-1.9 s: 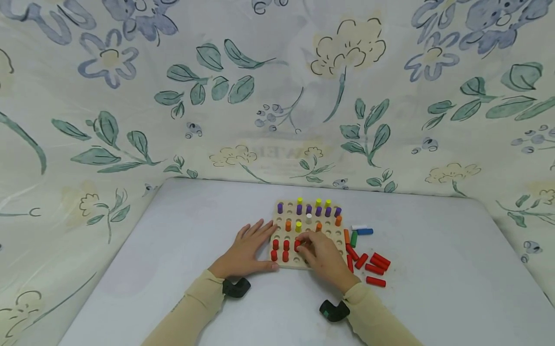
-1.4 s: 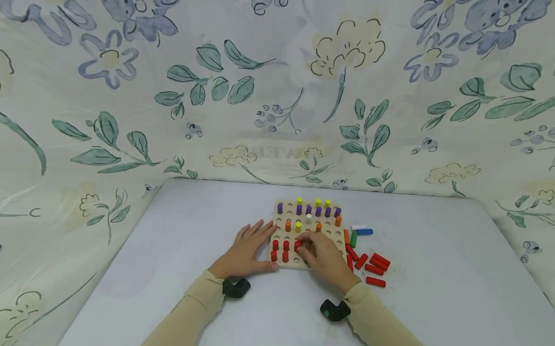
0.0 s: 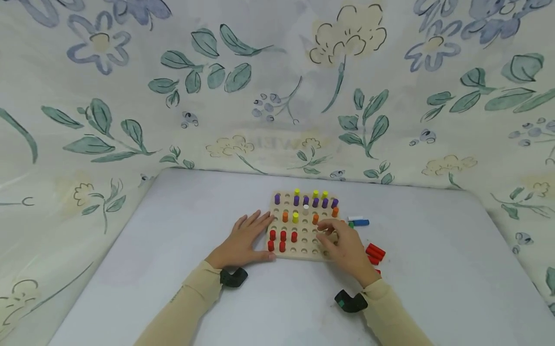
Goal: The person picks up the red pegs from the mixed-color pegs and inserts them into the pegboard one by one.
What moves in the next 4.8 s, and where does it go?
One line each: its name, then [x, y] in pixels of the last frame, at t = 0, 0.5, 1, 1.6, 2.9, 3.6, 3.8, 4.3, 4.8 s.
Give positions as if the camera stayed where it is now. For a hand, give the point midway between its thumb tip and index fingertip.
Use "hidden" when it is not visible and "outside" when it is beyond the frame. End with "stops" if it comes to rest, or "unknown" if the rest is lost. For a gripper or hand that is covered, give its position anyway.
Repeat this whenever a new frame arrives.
red wooden peg: hidden hidden hidden [348, 238] [349, 233] [350, 224] [345, 223] [336, 226] [328, 224]
right hand: [302, 230] [312, 227] [327, 226] [331, 235] [332, 234] [335, 223] [331, 223] [320, 225] [313, 223]

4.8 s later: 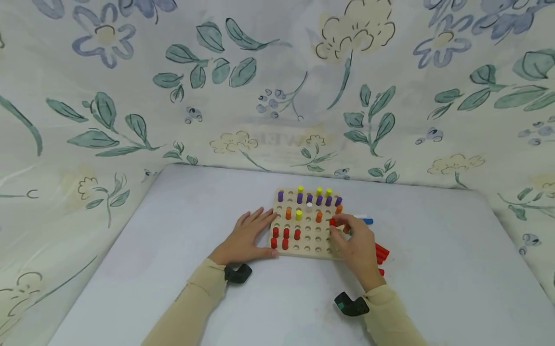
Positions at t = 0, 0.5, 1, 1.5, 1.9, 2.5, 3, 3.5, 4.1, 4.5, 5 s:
red wooden peg: [332, 222] [323, 225] [316, 229] [307, 233] [304, 236] [300, 240] [298, 242] stops
right hand: [317, 221] [306, 225] [299, 229] [291, 234] [288, 237] [284, 240] stops

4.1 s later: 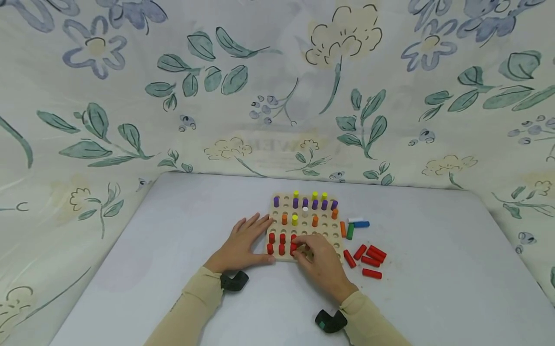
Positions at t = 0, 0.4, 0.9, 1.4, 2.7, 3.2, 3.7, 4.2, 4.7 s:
right hand: [279, 247] [279, 248] [281, 246] [288, 239] [320, 234] [336, 234] [356, 233] [356, 239] [360, 243]

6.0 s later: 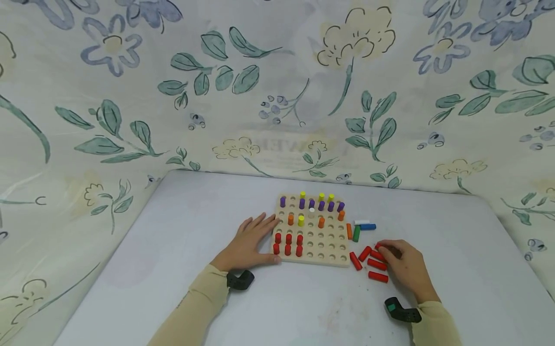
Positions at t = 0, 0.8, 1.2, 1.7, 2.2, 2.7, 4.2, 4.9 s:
red wooden peg: [382, 248] [382, 242] [383, 239] [380, 235] [371, 235] [358, 231] [322, 232] [315, 234]
right hand: [364, 245] [366, 240] [367, 236] [363, 233] [354, 232] [342, 230] [305, 231] [299, 232]

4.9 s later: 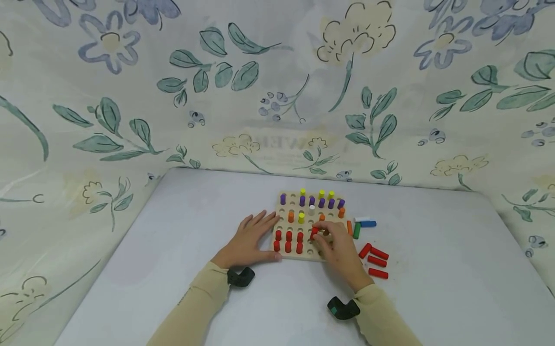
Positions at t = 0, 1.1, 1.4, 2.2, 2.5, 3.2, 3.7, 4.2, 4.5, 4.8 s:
right hand: [299, 230] [297, 234] [297, 234] [296, 234] [298, 232] [306, 228] [320, 230] [331, 235] [335, 239] [336, 243]

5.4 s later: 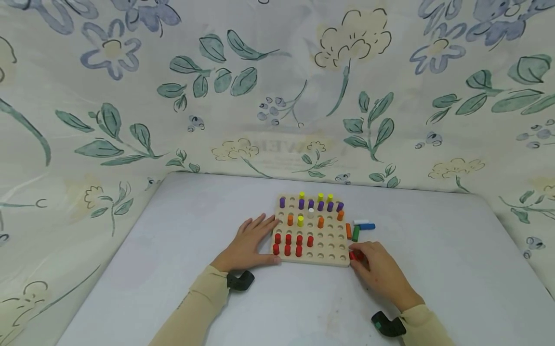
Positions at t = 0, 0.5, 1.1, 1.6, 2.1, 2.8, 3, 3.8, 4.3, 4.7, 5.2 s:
red wooden peg: [353, 258] [353, 257] [354, 255] [354, 249] [351, 243] [343, 240] [339, 239] [326, 240] [321, 243] [318, 244] [313, 247]
right hand: [334, 253] [336, 254] [336, 253] [337, 247] [334, 242] [324, 240] [322, 240] [310, 241] [304, 243] [302, 244] [298, 246]

